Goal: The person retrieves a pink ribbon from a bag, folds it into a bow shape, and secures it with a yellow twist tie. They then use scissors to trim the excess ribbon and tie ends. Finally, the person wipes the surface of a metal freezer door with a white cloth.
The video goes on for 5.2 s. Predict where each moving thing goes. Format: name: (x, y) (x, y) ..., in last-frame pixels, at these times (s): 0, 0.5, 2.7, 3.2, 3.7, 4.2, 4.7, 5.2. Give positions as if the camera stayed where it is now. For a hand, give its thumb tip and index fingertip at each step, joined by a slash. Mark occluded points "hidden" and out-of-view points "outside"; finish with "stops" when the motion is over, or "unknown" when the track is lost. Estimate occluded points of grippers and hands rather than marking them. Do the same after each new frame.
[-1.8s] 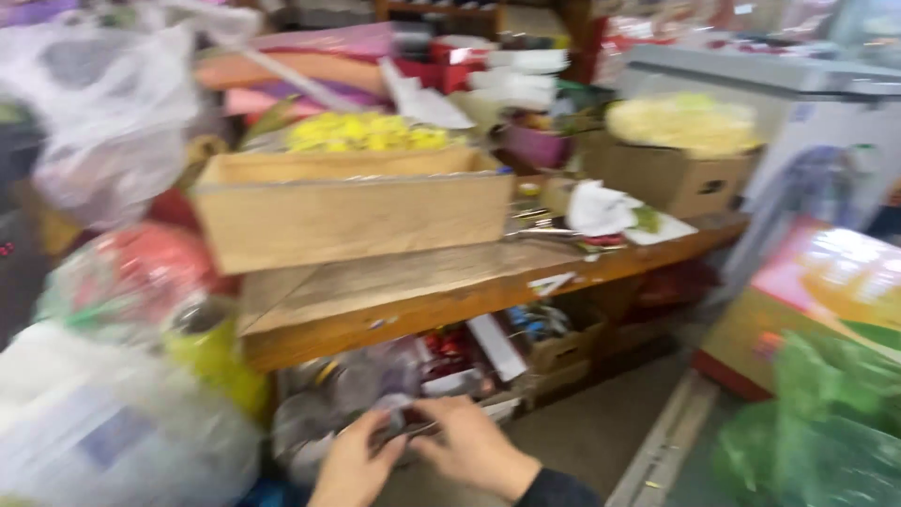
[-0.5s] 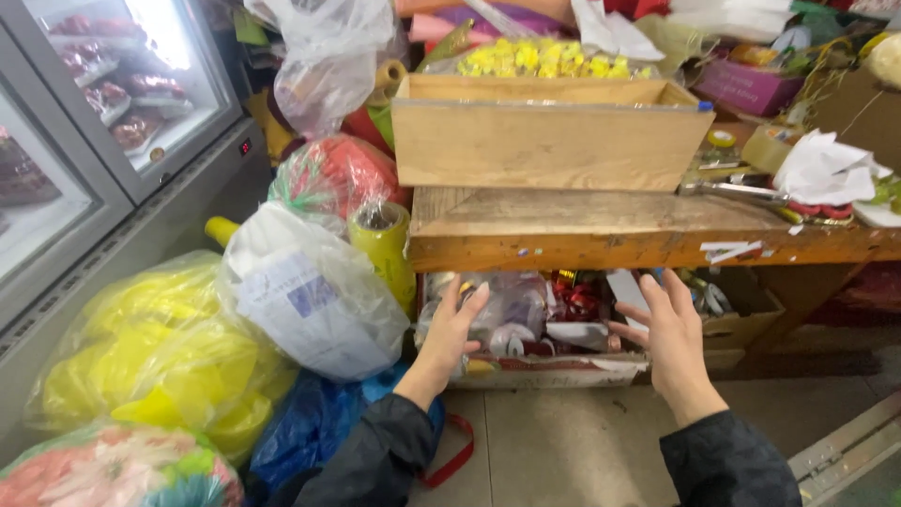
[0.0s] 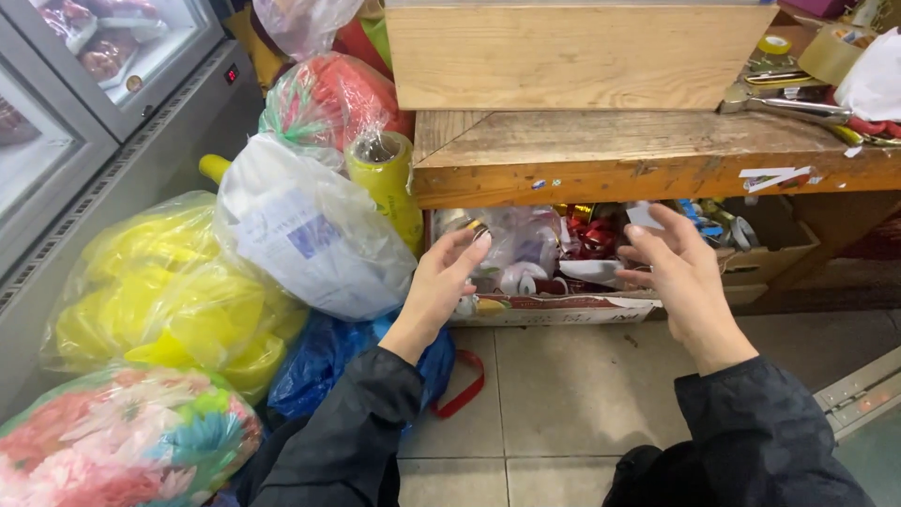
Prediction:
blue plastic bag of ribbons: (341, 361) (341, 361) (341, 361) (341, 361) (341, 361) (341, 361) (341, 361) (355, 373)
left hand: (489, 235)/(473, 230) (491, 255)/(477, 243) (293, 252)/(294, 247) (299, 252)/(297, 247) (316, 268)/(317, 258) (409, 302)/(399, 276) (287, 272)/(280, 265) (237, 277)/(239, 271)
right hand: (635, 228)/(659, 209) (613, 249)/(635, 224) unknown

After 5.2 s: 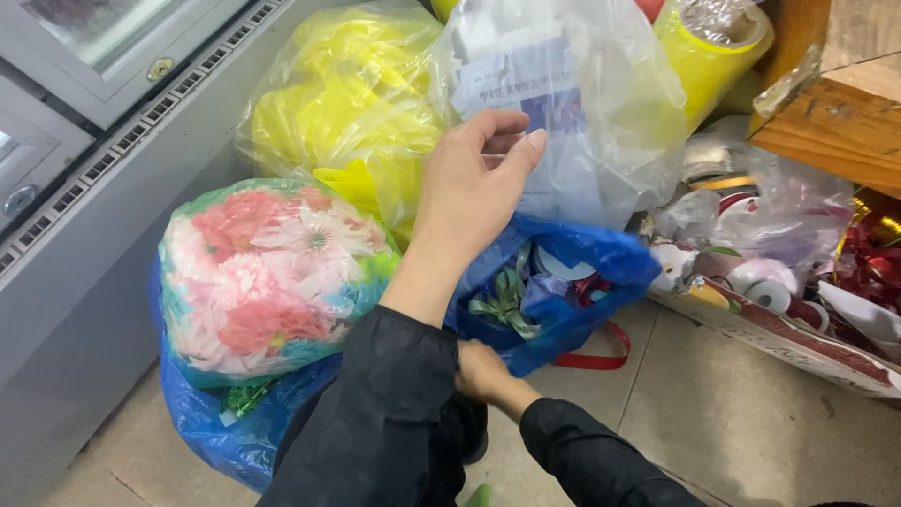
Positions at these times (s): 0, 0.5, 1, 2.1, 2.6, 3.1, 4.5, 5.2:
blue plastic bag of ribbons: (549, 293) (562, 279) (549, 312) (558, 307) (524, 280) stops
pale blue ribbon spool: (566, 262) (566, 262) (559, 281) (520, 321) (527, 321) (535, 321) stops
clear plastic bag of ribbon spools: (767, 225) (767, 225) (767, 225) (767, 225) (767, 225) (747, 238) (745, 295) (760, 288)
white and maroon ribbon spool: (738, 204) (738, 204) (738, 204) (738, 204) (738, 204) (762, 216) (755, 224) (747, 226)
left hand: (540, 134)/(523, 123) (536, 137)/(521, 127) (552, 147)/(536, 135) (645, 154)/(620, 138) (815, 256)/(781, 230) (790, 234)/(762, 208) (683, 408)/(680, 397) (679, 396)/(670, 389)
right hand: (452, 368)/(452, 353) (583, 236)/(574, 222) (554, 306)/(567, 280) (560, 347)/(550, 318) (820, 308)/(814, 289) (737, 263)/(720, 248) (733, 275)/(733, 252) outside

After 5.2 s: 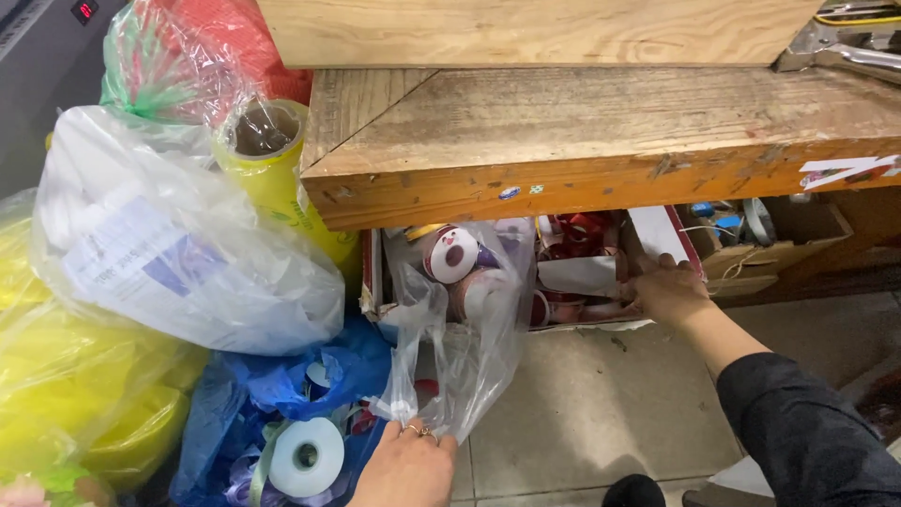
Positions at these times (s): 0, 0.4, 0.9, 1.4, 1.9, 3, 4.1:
pink printed ribbon: (622, 293) (615, 280) (581, 353) (664, 373) outside (515, 450) (567, 405)
clear plastic bag of ribbon spools: (458, 324) (459, 323) (437, 326) stops
left hand: (442, 468)/(441, 459) (449, 468)/(449, 444) (540, 421)/(532, 379) outside outside (550, 465)/(570, 429) (555, 433)/(556, 420)
right hand: (636, 303)/(617, 288) (630, 253)/(615, 262) (528, 477)/(525, 485) (697, 412)/(701, 427) outside/(655, 491) (560, 455)/(541, 407) (622, 351)/(614, 318)

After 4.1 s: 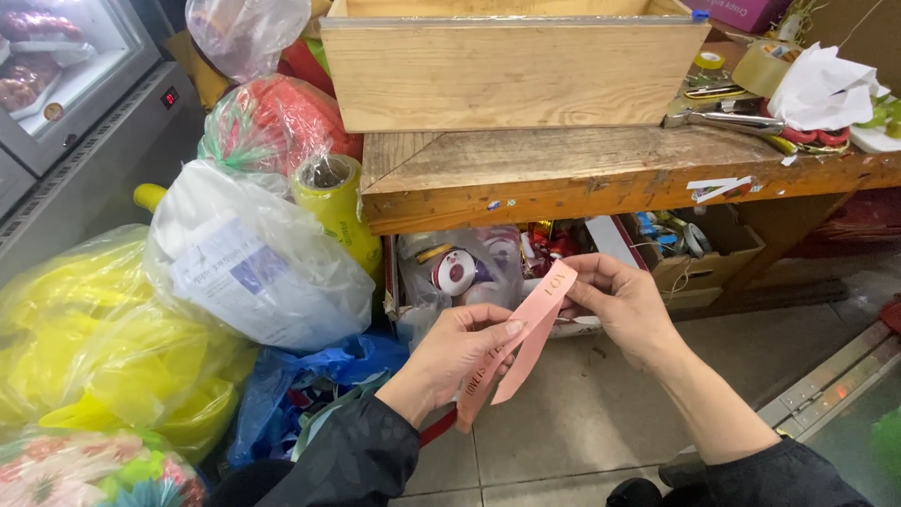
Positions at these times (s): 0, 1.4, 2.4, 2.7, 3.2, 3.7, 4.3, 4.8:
pink printed ribbon: (532, 321) (513, 324) (511, 312) (497, 305) (485, 300) (499, 313) (505, 313) (523, 293)
thin twist tie: hidden hidden (601, 313) (601, 330) (548, 306) (532, 308) (529, 308) (518, 313)
left hand: (522, 324)/(524, 325) (513, 312)/(517, 318) (507, 311)/(511, 318) (493, 302)/(498, 308) (482, 291)/(490, 296) (501, 303)/(507, 307) (500, 308)/(513, 301) (504, 310)/(521, 295)
right hand: (563, 281)/(559, 266) (614, 322)/(605, 317) (587, 314)/(592, 315) (600, 337)/(601, 340) (573, 309)/(565, 285) (551, 313)/(544, 304) (543, 315)/(537, 307) (528, 320)/(522, 312)

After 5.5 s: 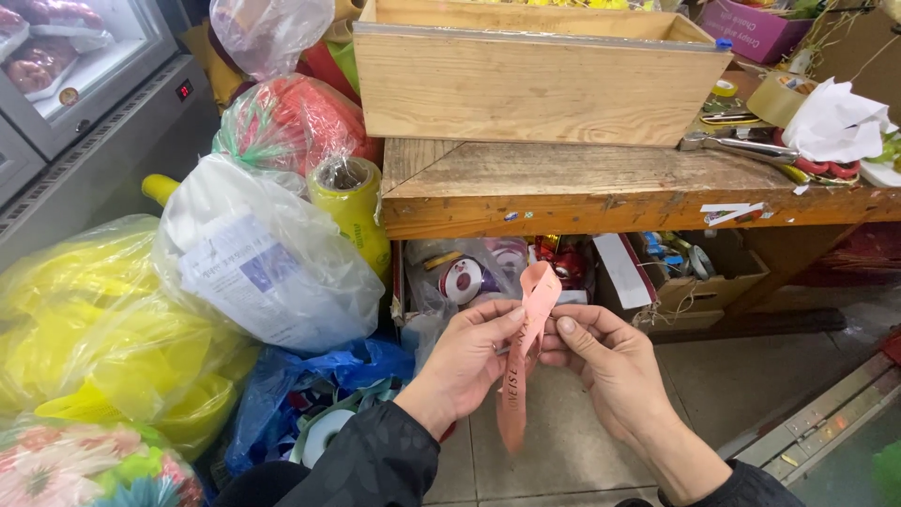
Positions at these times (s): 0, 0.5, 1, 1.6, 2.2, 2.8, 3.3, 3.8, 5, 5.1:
pink printed ribbon: (528, 327) (536, 337) (545, 343) (626, 304) (620, 315) (584, 343) (570, 341) (563, 344) (569, 345) (584, 339)
thin twist tie: (549, 320) (550, 325) (551, 330) (636, 284) (626, 294) (567, 319) (561, 326) (556, 330) (550, 330) (564, 333)
left hand: (523, 313)/(528, 311) (534, 320)/(546, 320) (543, 332)/(553, 331) (545, 379)/(548, 348) (545, 344)/(566, 372) (531, 330)/(534, 323) (537, 340)/(543, 312) (535, 345)/(554, 313) (558, 347)/(564, 298) (544, 336)/(549, 292)
right hand: (563, 326)/(551, 314) (559, 330)/(551, 332) (556, 330)/(539, 323) (649, 283)/(645, 272) (632, 296)/(632, 296) (585, 319)/(583, 317) (565, 321)/(563, 328) (557, 328)/(558, 333) (558, 332)/(544, 332) (579, 333)/(563, 333)

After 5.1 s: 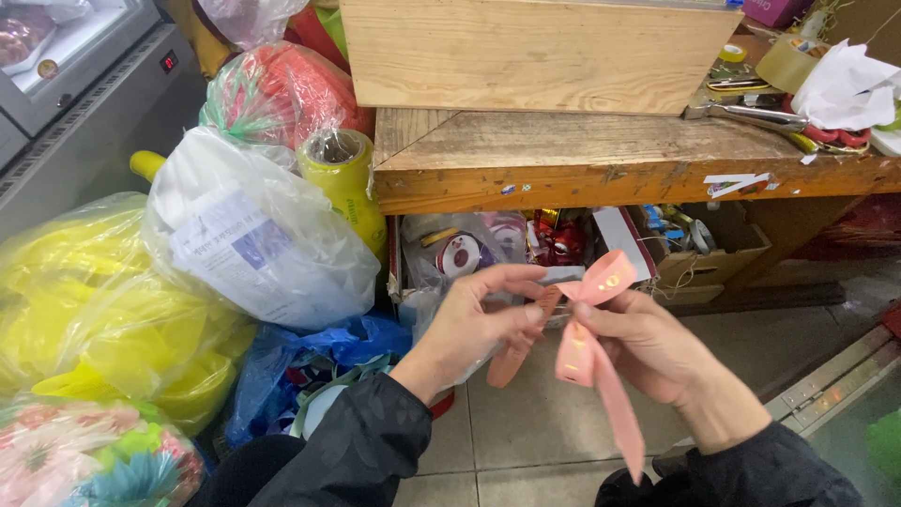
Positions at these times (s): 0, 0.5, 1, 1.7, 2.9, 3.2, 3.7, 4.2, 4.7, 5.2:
pink printed ribbon: (580, 317) (678, 376) (617, 320) (569, 307) (569, 301) (570, 306) (593, 303) (652, 298) (588, 312) (582, 314)
thin twist tie: (560, 311) (657, 410) (604, 357) (559, 311) (555, 303) hidden hidden hidden (553, 311) (559, 307)
left hand: (539, 315)/(545, 270) (571, 355)/(571, 393) (485, 282)/(479, 275) (545, 312)/(551, 273) (545, 316)/(551, 271) (545, 328)/(566, 282) (554, 342)/(555, 254) (524, 326)/(543, 323) (523, 307)/(545, 289) (534, 325)/(549, 284)
right hand: (575, 311)/(559, 311) (688, 392)/(679, 379) (616, 338)/(623, 363) (566, 314)/(560, 308) (567, 305)/(559, 292) (547, 315)/(547, 296) (573, 294)/(575, 286) (634, 291)/(636, 289) (570, 307)/(561, 306) (563, 304)/(567, 300)

